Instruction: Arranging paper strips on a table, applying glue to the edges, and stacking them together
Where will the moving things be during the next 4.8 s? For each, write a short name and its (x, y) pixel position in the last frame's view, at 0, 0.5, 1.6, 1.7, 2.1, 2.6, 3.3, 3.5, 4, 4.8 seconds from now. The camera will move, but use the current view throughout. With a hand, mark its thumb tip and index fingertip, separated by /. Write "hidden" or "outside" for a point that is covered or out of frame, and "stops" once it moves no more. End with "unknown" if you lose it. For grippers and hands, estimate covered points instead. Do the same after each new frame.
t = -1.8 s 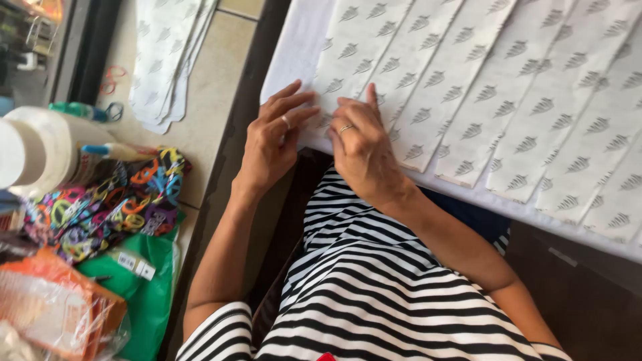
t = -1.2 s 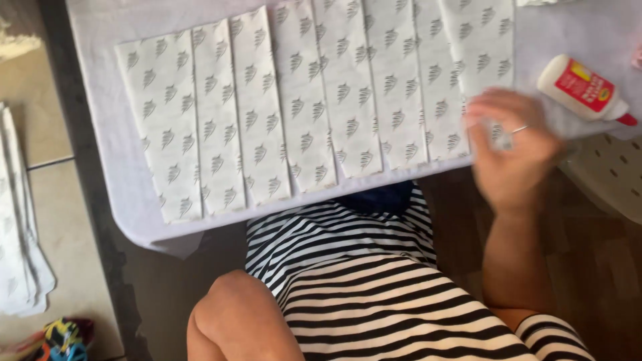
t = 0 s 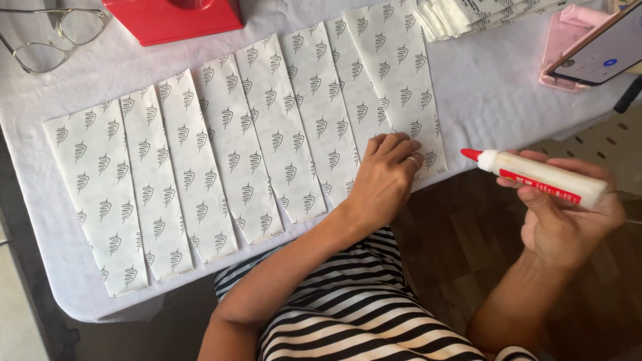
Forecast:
white glue bottle with red tip: (542, 178) (506, 171) (484, 172) (496, 169) (512, 169) (509, 166) (517, 166) (484, 168) (437, 180) (457, 173)
left hand: (415, 161)/(417, 157) (417, 174)/(415, 163) (421, 189)/(414, 154) (424, 190)/(416, 153) (420, 169)/(417, 154) (398, 163)/(415, 154) (384, 163)/(382, 166) (381, 180)/(375, 177) (389, 205)/(377, 172) (364, 175)/(378, 174)
right hand: (524, 181)/(553, 166) (496, 172)/(523, 169) (474, 172)/(502, 164) (483, 170)/(511, 164) (500, 168)/(519, 174) (499, 166)/(518, 177) (513, 166)/(519, 170) (481, 170)/(495, 165) (426, 183)/(450, 171) (450, 175)/(462, 180)

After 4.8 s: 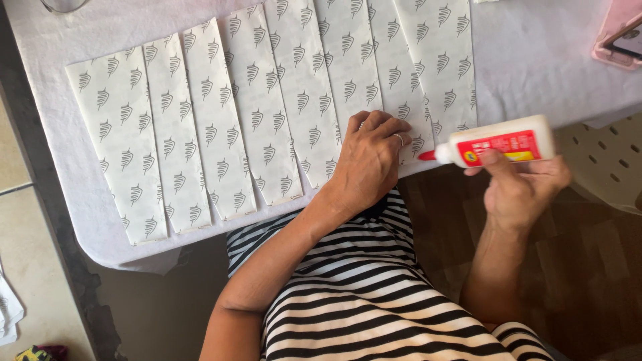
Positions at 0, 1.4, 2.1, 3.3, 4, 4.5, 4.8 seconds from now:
white glue bottle with red tip: (496, 143) (447, 152) (443, 148) (389, 157) (410, 152) (325, 170) (320, 171)
left hand: (392, 143)/(406, 143) (369, 168)/(368, 155) (322, 164)/(321, 165) (321, 180)/(317, 170) (287, 178)/(288, 172) (279, 221)/(272, 191) (278, 216)/(270, 194)
right hand: (485, 147)/(497, 154) (434, 159)/(453, 153) (437, 155)/(449, 153) (379, 170)/(402, 150) (401, 160)/(416, 152) (319, 187)/(335, 166) (314, 188)/(330, 168)

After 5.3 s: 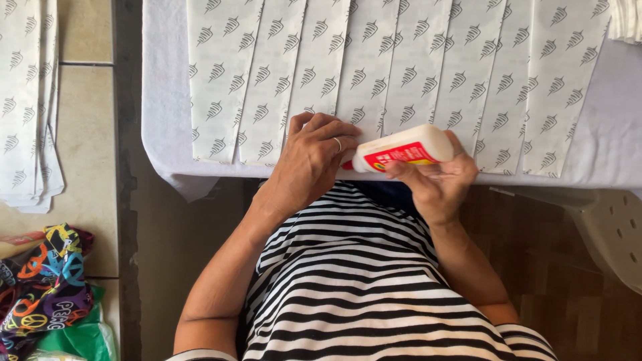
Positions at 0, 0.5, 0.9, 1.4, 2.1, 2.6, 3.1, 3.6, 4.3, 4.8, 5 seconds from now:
white glue bottle with red tip: (401, 150) (442, 150) (361, 146) (373, 144) (377, 147) (302, 141) (271, 138) (269, 139) (261, 130) (176, 137) (186, 138)
left hand: (350, 151)/(358, 152) (313, 144)/(320, 138) (301, 183)/(300, 157) (303, 171)/(301, 153) (286, 148)/(303, 153) (252, 171)/(246, 154) (248, 175)/(246, 152) (247, 157)/(249, 149) (196, 146)/(192, 142) (196, 176)/(189, 146) (197, 175)/(191, 147)
right hand: (392, 165)/(416, 151) (432, 158)/(453, 144) (356, 158)/(377, 141) (369, 157)/(388, 142) (376, 155)/(395, 142) (308, 151)/(330, 133) (276, 150)/(295, 128) (275, 152)/(294, 132) (269, 144)/(291, 122) (190, 152)/(209, 122) (197, 154)/(217, 124)

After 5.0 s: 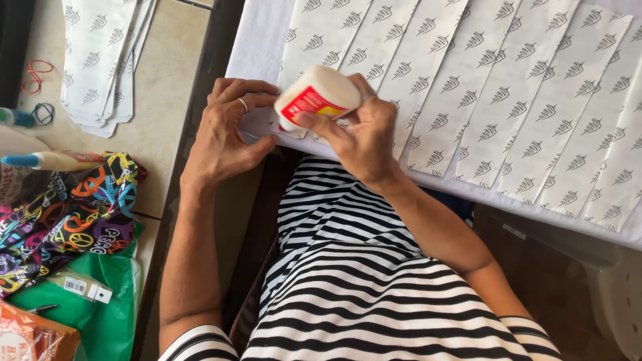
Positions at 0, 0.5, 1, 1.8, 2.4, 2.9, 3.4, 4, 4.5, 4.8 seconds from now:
white glue bottle with red tip: (316, 98) (334, 102) (333, 103) outside outside outside stops
white patterned paper strip: (624, 160) (624, 160) (624, 160) (624, 160) (624, 160) (624, 160) (626, 137) (635, 138) (641, 140) outside
left hand: (277, 139)/(281, 110) (280, 125)/(282, 106) (274, 127)/(283, 106) (532, 263)/(576, 247) unknown
right hand: (297, 118)/(322, 93) (312, 122)/(337, 98) (310, 124)/(335, 98) outside outside outside outside outside outside outside

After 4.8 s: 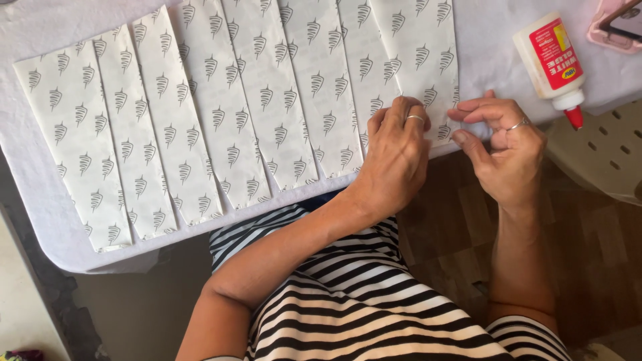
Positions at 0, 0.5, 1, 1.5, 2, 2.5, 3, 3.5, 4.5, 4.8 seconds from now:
left hand: (424, 140)/(424, 133) (402, 144)/(424, 126) (420, 133)/(428, 112) (409, 150)/(429, 121) (382, 164)/(385, 153) (383, 171)/(375, 170) (382, 162)/(371, 165) (382, 160)/(376, 152) (345, 178)/(344, 162) (334, 186)/(327, 170)
right hand: (457, 128)/(468, 124) (436, 132)/(465, 118) (450, 127)/(465, 120) (451, 125)/(466, 120) (400, 161)/(401, 143) (406, 160)/(405, 157) (396, 151)/(412, 152) (394, 143)/(403, 141) (385, 156)/(380, 138) (349, 177)/(347, 157)

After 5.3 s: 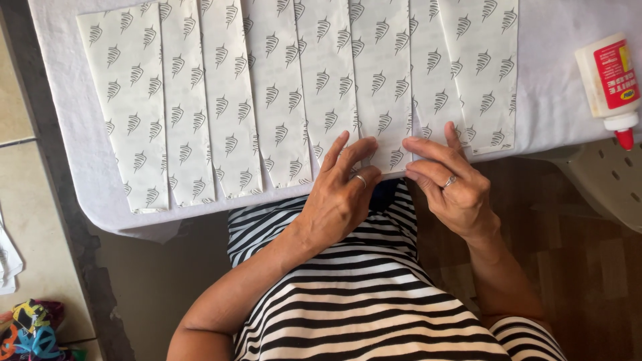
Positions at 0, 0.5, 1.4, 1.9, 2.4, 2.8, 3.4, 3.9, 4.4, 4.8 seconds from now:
white patterned paper strip: (327, 78) (327, 78) (327, 78) (327, 78) (329, 86) (331, 90) (329, 90) (328, 87) (324, 89) (312, 93)
left hand: (379, 171)/(374, 173) (377, 170)/(369, 164) (373, 171)/(371, 152) (357, 177)/(358, 163) (328, 184)/(323, 170) (326, 184)/(322, 185) (328, 178)/(319, 181) (342, 171)/(322, 164) (319, 175)/(322, 175) (284, 194)/(281, 184)
right hand: (404, 167)/(406, 165) (396, 158)/(413, 157) (383, 152)/(405, 147) (399, 162)/(386, 150) (345, 183)/(348, 165) (352, 179)/(355, 175) (333, 169)/(351, 157) (347, 166)/(351, 159) (342, 168)/(349, 158) (333, 173)/(330, 149)

